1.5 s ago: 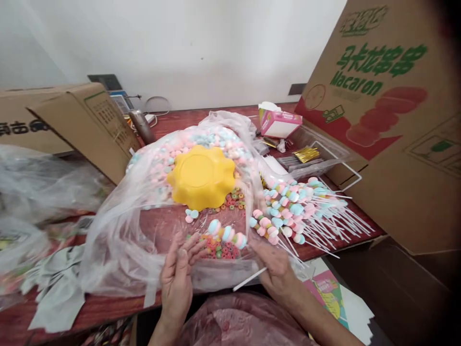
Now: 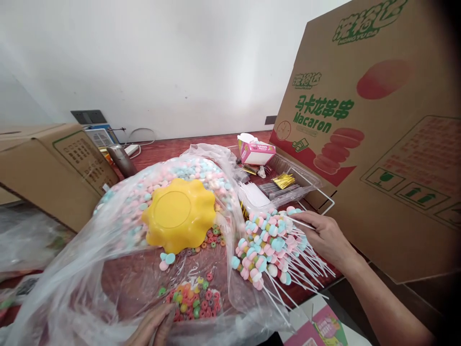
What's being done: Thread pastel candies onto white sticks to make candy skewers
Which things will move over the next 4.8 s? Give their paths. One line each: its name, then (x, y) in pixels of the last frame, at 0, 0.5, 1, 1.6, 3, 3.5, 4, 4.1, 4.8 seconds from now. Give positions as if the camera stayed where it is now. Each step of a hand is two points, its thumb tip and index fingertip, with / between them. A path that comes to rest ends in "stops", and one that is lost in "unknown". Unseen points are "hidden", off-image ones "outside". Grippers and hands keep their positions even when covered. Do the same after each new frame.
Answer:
white stick: (303, 224) (323, 248) (310, 255) (298, 252) hidden hidden hidden outside outside
pink and blue candy skewer: hidden hidden hidden hidden hidden hidden hidden (236, 298) (182, 329)
small pink candy: hidden hidden hidden hidden hidden hidden (223, 296) (181, 303) (156, 326)
right hand: (299, 221)/(287, 219) (317, 245)/(306, 242) (308, 255)/(298, 245) (301, 252)/(292, 247) unknown

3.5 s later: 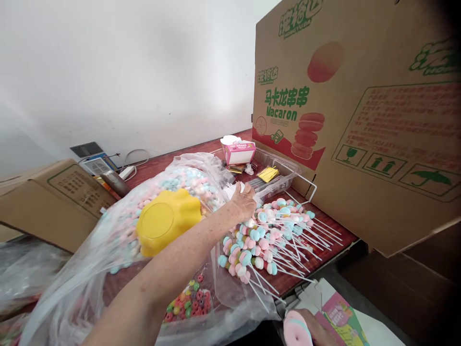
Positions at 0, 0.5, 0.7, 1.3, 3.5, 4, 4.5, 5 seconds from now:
white stick: hidden hidden outside outside outside outside (253, 275) (240, 301)
pink and blue candy skewer: hidden hidden (213, 293) (165, 327) (160, 337) (178, 323) (240, 259) hidden
small pink candy: hidden (189, 290) (159, 303) (139, 325) hidden (155, 313) hidden hidden
left hand: (246, 210)/(250, 211) (190, 294)/(186, 289) (166, 313)/(165, 292) (137, 336)/(145, 319) (147, 313)/(159, 310) (151, 311)/(168, 294) (154, 325)/(165, 313) (146, 296)/(151, 295)

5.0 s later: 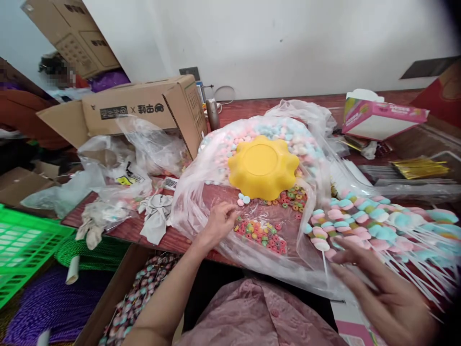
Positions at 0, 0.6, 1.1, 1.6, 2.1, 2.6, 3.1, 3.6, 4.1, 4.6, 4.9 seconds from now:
white stick: (346, 274) (325, 293) (317, 264) (265, 200) (263, 200) (271, 230) (277, 242) (272, 239) (270, 241) (264, 240) (263, 238)
yellow scalloped bowl: (264, 167) (264, 167) (264, 167) (264, 151) (259, 149) stops
pink macaron candy: hidden hidden hidden (230, 212) (230, 212) (230, 212) (230, 212) (232, 210) (234, 207) (249, 229) (245, 226)
large clear plastic candy bag: (256, 192) (256, 192) (256, 192) (256, 192) (252, 186) (248, 186) (253, 185) stops
left hand: (240, 213)/(243, 214) (242, 205)/(245, 205) (251, 198)/(249, 193) (248, 166)/(242, 158) (199, 174)/(195, 175) (225, 203)/(229, 205) (227, 223)/(228, 225) (230, 205)/(230, 210) (237, 211)/(238, 207) (257, 238)/(253, 225) (251, 232)/(245, 220)
right hand: (345, 271)/(339, 243) (316, 276)/(303, 260) (313, 245)/(297, 233) (284, 185)/(259, 174) (278, 182)/(251, 175) (285, 208)/(260, 194) (287, 263)/(280, 236) (284, 261)/(276, 241) (284, 259)/(273, 238) (291, 258)/(266, 238) (295, 259)/(269, 240)

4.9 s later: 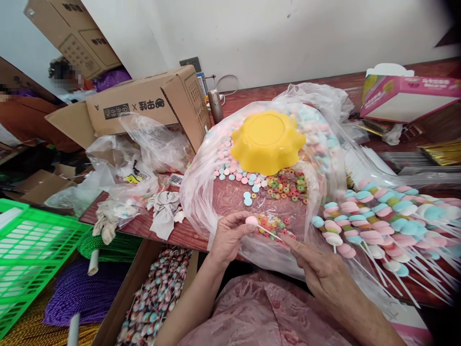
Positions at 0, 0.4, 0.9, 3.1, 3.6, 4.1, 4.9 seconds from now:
white stick: (270, 234) (271, 239) (270, 237) hidden (293, 221) (287, 227) (277, 228)
pink macaron candy: (251, 222) (254, 224) (252, 220) hidden (298, 232) (293, 235) (284, 235)
right hand: (305, 255)/(277, 235) (300, 260)/(275, 239) (297, 262)/(273, 237) unknown

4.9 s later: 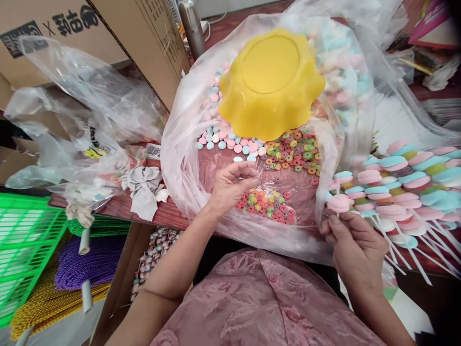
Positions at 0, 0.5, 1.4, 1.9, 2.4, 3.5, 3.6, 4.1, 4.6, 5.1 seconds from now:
white stick: (276, 206) (269, 208) (280, 205) (286, 203) (282, 205) (270, 205) (270, 205) (270, 211) (275, 209) (270, 213)
blue macaron candy: (241, 177) (241, 177) (241, 177) (241, 177) (243, 167) (253, 189) (253, 191) (252, 195) (257, 194) (253, 201)
gummy candy ring: hidden (250, 197) (276, 202) (288, 204) (284, 205) (273, 207) (272, 207) (273, 213) (278, 212) (272, 215)
left hand: (260, 183)/(257, 169) (254, 199)/(246, 188) (269, 226)/(289, 220) (237, 181)/(245, 180) (242, 170)/(241, 171) (256, 195)/(254, 183) (257, 199)/(257, 187) (261, 202)/(252, 187) (261, 202)/(256, 189) (257, 204)/(258, 192)

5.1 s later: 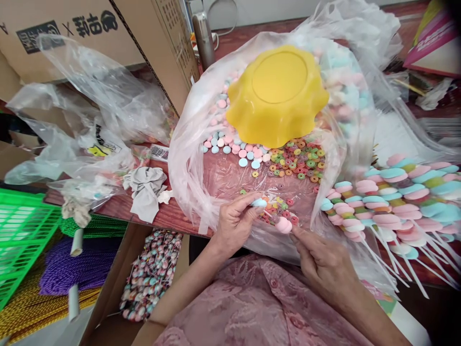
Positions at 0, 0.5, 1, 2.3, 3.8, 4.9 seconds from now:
white stick: (275, 217) (273, 214) (272, 217) (284, 221) (316, 219) (276, 223)
pink macaron candy: (284, 225) (285, 226) (283, 227) (290, 228) (321, 227) (284, 229)
blue macaron candy: (259, 204) (254, 197) (256, 204) (280, 214) (309, 210) (268, 216)
gummy candy ring: (277, 219) (278, 219) (275, 220) (283, 221) (316, 219) (276, 223)
left hand: (264, 208)/(264, 195) (260, 202)/(257, 191) (257, 203)/(259, 197) (279, 222)/(281, 210) (275, 180)/(280, 184) (262, 214)/(266, 214)
right hand: (301, 241)/(283, 227) (296, 242)/(281, 230) (295, 240)/(279, 230) (292, 242)/(281, 239) (325, 241)/(316, 244) (303, 245)/(284, 234)

